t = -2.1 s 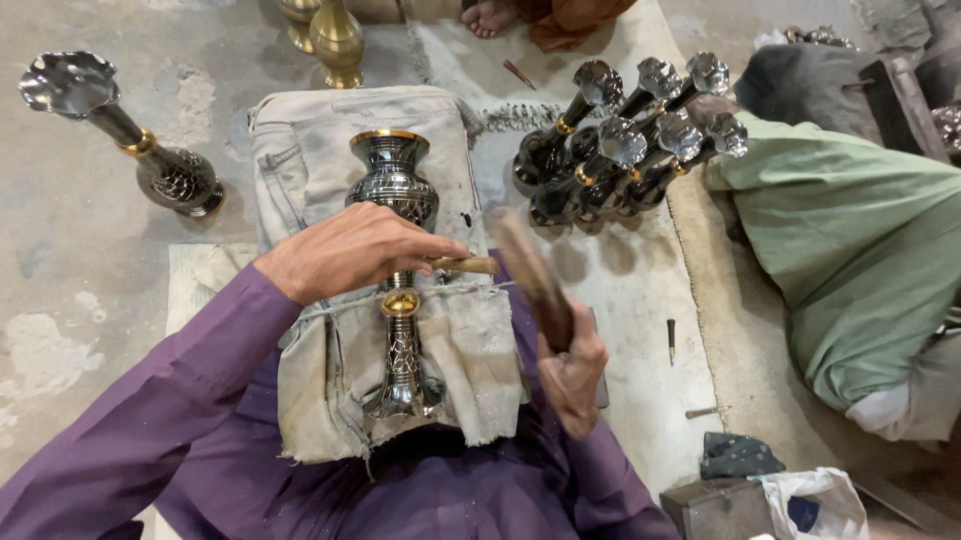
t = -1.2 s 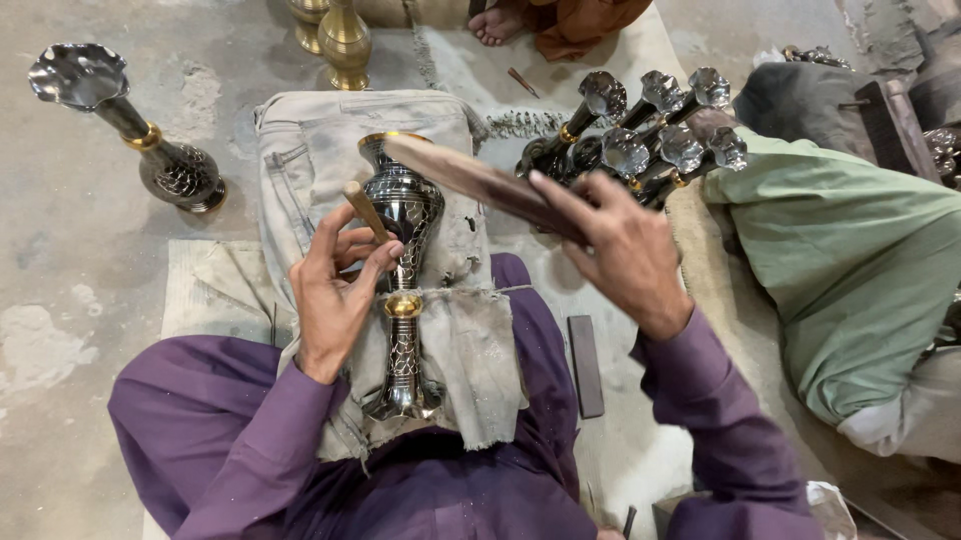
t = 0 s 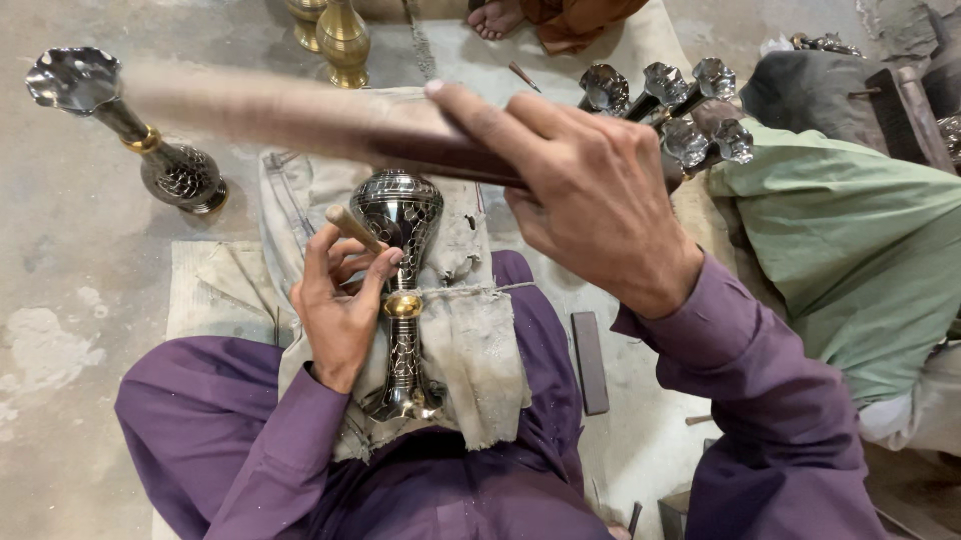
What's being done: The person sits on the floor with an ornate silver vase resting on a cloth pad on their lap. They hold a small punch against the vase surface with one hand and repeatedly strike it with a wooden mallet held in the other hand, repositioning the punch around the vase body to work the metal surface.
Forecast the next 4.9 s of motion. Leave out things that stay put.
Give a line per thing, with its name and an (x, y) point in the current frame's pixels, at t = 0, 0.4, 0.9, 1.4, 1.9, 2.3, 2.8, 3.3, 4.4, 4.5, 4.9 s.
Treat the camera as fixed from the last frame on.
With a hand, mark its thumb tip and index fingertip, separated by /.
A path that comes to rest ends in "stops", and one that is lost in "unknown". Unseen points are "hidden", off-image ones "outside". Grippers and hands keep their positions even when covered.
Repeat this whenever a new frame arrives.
wooden mallet stick: (398, 129) (533, 174) (448, 130) (516, 127) (588, 176) (548, 252) (586, 259) (588, 182) (525, 252) (553, 247) (570, 244)
small engraving punch: (357, 233) (381, 224) (390, 219) (439, 210) (472, 224) (476, 223) (465, 216) (473, 217) (472, 243) (474, 233) (485, 239)
left hand: (390, 254)/(348, 220) (407, 248)/(370, 206) (415, 246)/(378, 208) (430, 245)/(427, 200) (453, 250)/(465, 207) (449, 250)/(473, 219) (445, 244)/(460, 198) (452, 242)/(473, 196) (445, 255)/(472, 226) (449, 252)/(475, 211) (459, 253)/(487, 221)
right hand: (522, 160)/(457, 101) (566, 175)/(508, 130) (566, 179)/(521, 111) (575, 204)/(568, 148) (570, 263)/(572, 224) (561, 308)/(563, 276) (486, 336)/(505, 322) (548, 284)/(573, 262) (534, 312)/(551, 302) (538, 316)/(560, 304) (541, 315)/(565, 308)

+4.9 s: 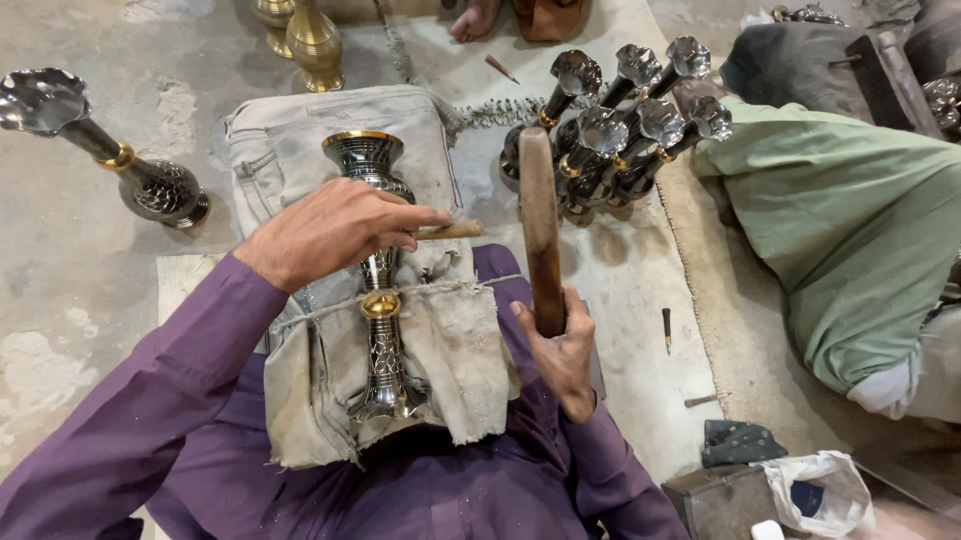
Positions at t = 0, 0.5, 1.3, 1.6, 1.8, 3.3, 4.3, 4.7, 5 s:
wooden mallet stick: (541, 233) (505, 251) (512, 201) (540, 207) (492, 216) (502, 227) (511, 217) (563, 176) (523, 188)
small engraving punch: (444, 231) (451, 245) (425, 222) (408, 214) (393, 211) (428, 216) (434, 222) (400, 206) (386, 204)
left hand: (419, 247)/(446, 213) (408, 237)/(452, 222) (400, 240)/(419, 202) (390, 243)/(397, 199) (386, 237)/(388, 190) (412, 237)/(427, 199) (406, 233)/(434, 203) (383, 233)/(390, 191) (373, 233)/(373, 191)
right hand: (516, 306)/(540, 297) (505, 306)/(524, 296) (526, 275)/(545, 256) (527, 273)/(541, 247) (530, 281)/(548, 244) (528, 295)/(542, 248) (536, 289)/(552, 248) (535, 256)/(551, 202) (536, 235)/(529, 181)

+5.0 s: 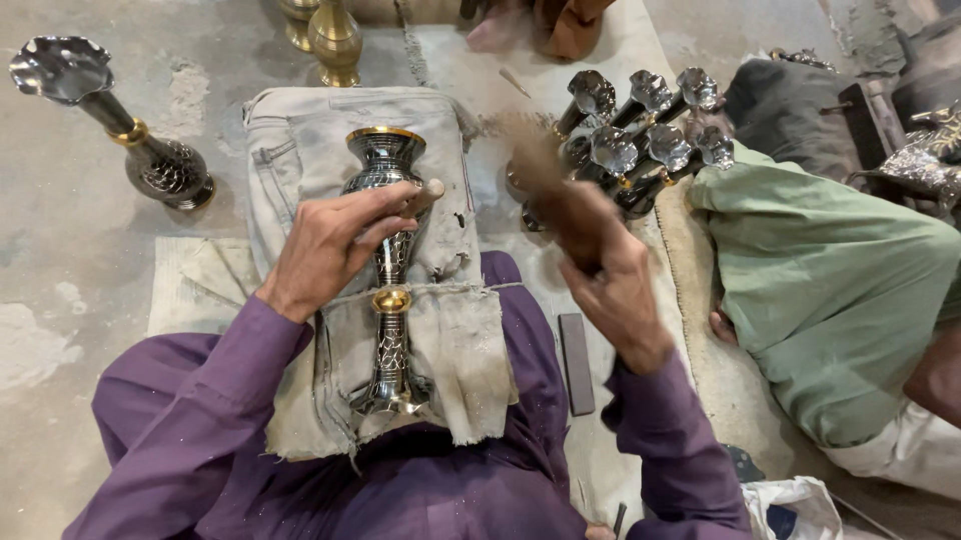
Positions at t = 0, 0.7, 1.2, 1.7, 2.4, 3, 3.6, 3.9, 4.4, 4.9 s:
wooden mallet stick: (556, 195) (487, 172) (464, 178) (441, 107) (493, 162) (537, 184) (529, 234) (539, 233) (538, 192) (487, 170)
small engraving punch: (422, 199) (386, 200) (392, 198) (393, 180) (436, 189) (462, 201) (469, 215) (466, 223) (439, 195) (410, 187)
left hand: (406, 226)/(411, 186) (392, 218)/(381, 176) (396, 218)/(385, 188) (394, 204)/(383, 159) (421, 215)/(430, 170) (434, 219)/(464, 179) (439, 221)/(479, 194) (433, 225)/(471, 204) (415, 216)/(437, 181) (396, 212)/(396, 168)
right hand: (562, 242)/(564, 189) (569, 228)/(567, 157) (558, 200)/(525, 144) (562, 179)/(550, 110) (564, 204)/(559, 159) (540, 261)/(559, 212) (532, 291)/(550, 262) (535, 289)/(550, 267) (556, 248)/(577, 215) (573, 210)/(557, 145)

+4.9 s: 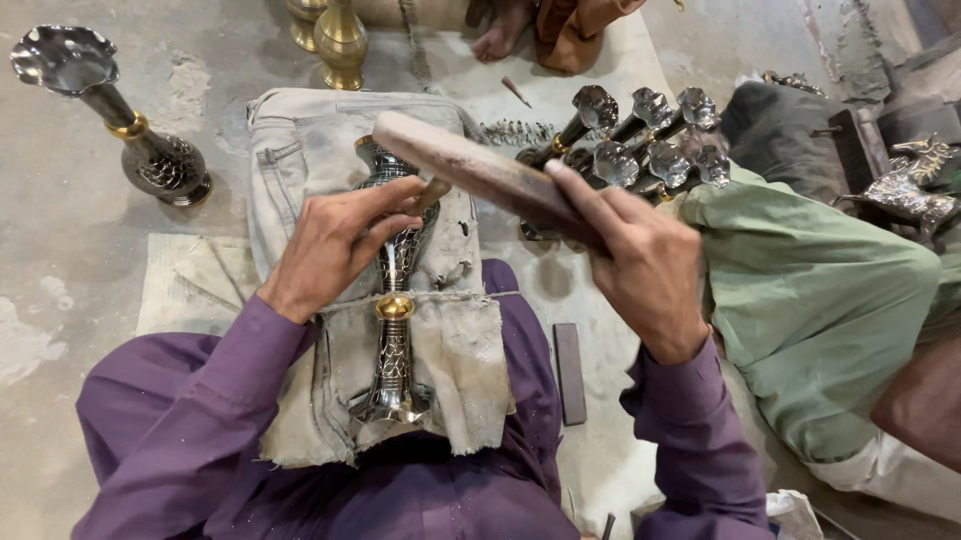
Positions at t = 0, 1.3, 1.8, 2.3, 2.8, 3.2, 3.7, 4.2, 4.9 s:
wooden mallet stick: (503, 183) (511, 178) (406, 78) (504, 82) (550, 204) (493, 225) (613, 248) (619, 186) (519, 155)
small engraving punch: (426, 197) (381, 169) (380, 166) (415, 172) (453, 193) (464, 195) (465, 222) (452, 197) (398, 172)
left hand: (411, 221)/(413, 178) (396, 201)/(373, 153) (399, 198)/(374, 151) (403, 203)/(409, 154) (428, 221)/(451, 174) (433, 216)/(468, 176) (433, 223)/(471, 201) (427, 216)/(453, 178) (389, 202)/(386, 157)
right hand: (586, 226)/(576, 163) (575, 208)/(537, 151) (534, 129)/(503, 69) (555, 181)/(547, 115) (559, 236)/(564, 199) (536, 282)/(532, 218) (560, 272)/(587, 238) (570, 250)/(600, 198) (594, 175)/(576, 123)

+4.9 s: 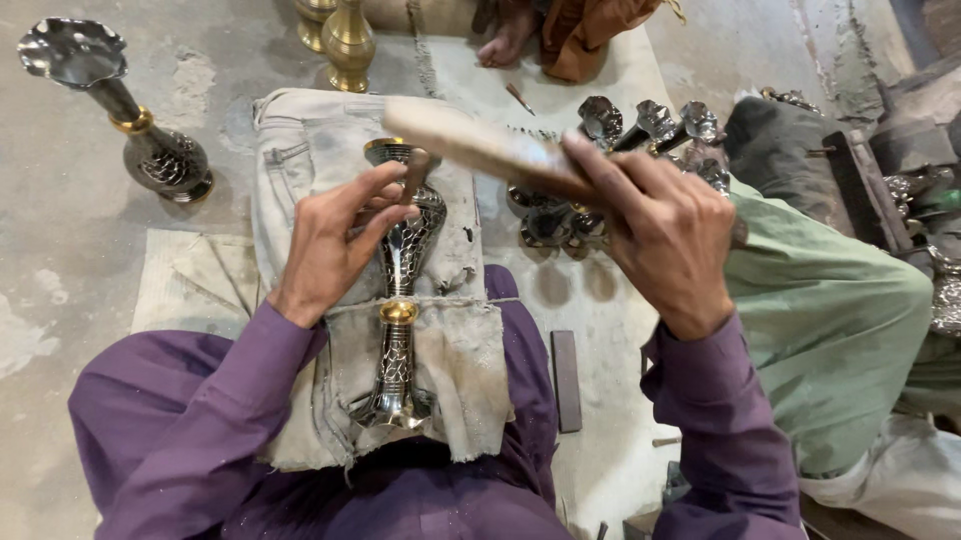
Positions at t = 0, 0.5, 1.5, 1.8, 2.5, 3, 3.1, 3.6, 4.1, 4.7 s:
wooden mallet stick: (533, 165) (513, 154) (497, 177) (363, 421) (444, 372) (550, 251) (549, 203) (536, 96) (541, 99) (584, 100)
small engraving punch: (413, 179) (394, 183) (327, 228) (348, 323) (332, 276) (438, 152) (443, 154) (451, 153) (454, 151) (476, 153)
left hand: (403, 208)/(403, 163) (396, 212)/(385, 168) (355, 244)/(318, 205) (376, 342)/(343, 309) (356, 289)/(330, 257) (452, 191)/(437, 140) (453, 190)/(436, 143) (465, 185)/(450, 138) (464, 184)/(449, 138) (473, 189)/(473, 140)
right hand: (607, 187)/(591, 136) (579, 168)/(546, 111) (540, 254)/(542, 207) (432, 450)/(430, 400) (471, 416)/(479, 378) (492, 331)/(499, 322) (539, 304)/(548, 260) (620, 179)/(634, 97) (620, 159)/(620, 87) (621, 176)/(623, 101)

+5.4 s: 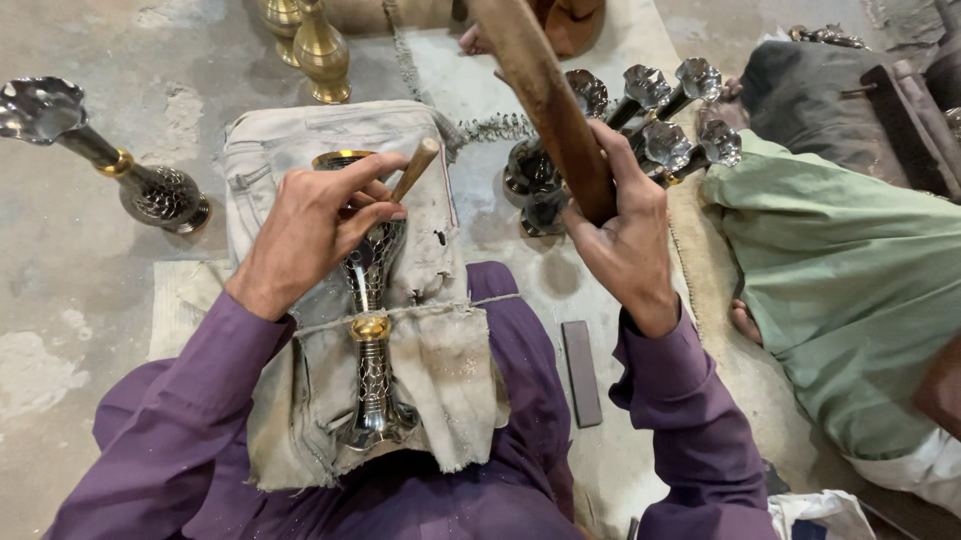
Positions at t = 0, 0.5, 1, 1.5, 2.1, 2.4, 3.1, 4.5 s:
wooden mallet stick: (553, 105) (537, 168) (521, 208) (571, 205) (527, 199) (554, 168) (502, 134) (433, 186)
small engraving punch: (411, 174) (425, 185) (429, 182) (442, 197) (435, 194) (418, 179) (394, 172) (347, 209)
left hand: (394, 207)/(403, 157) (402, 218)/(421, 167) (408, 216)/(433, 169) (411, 221)/(441, 184) (406, 218)/(433, 177) (394, 214)/(415, 162) (376, 210)/(382, 154) (347, 235)/(333, 193)
right hand: (573, 205)/(587, 121) (557, 227)/(561, 188) (533, 283)/(547, 232) (535, 288)/(562, 229) (543, 265)/(562, 205) (548, 249)/(565, 180) (549, 213)/(543, 128) (521, 197)/(483, 132)

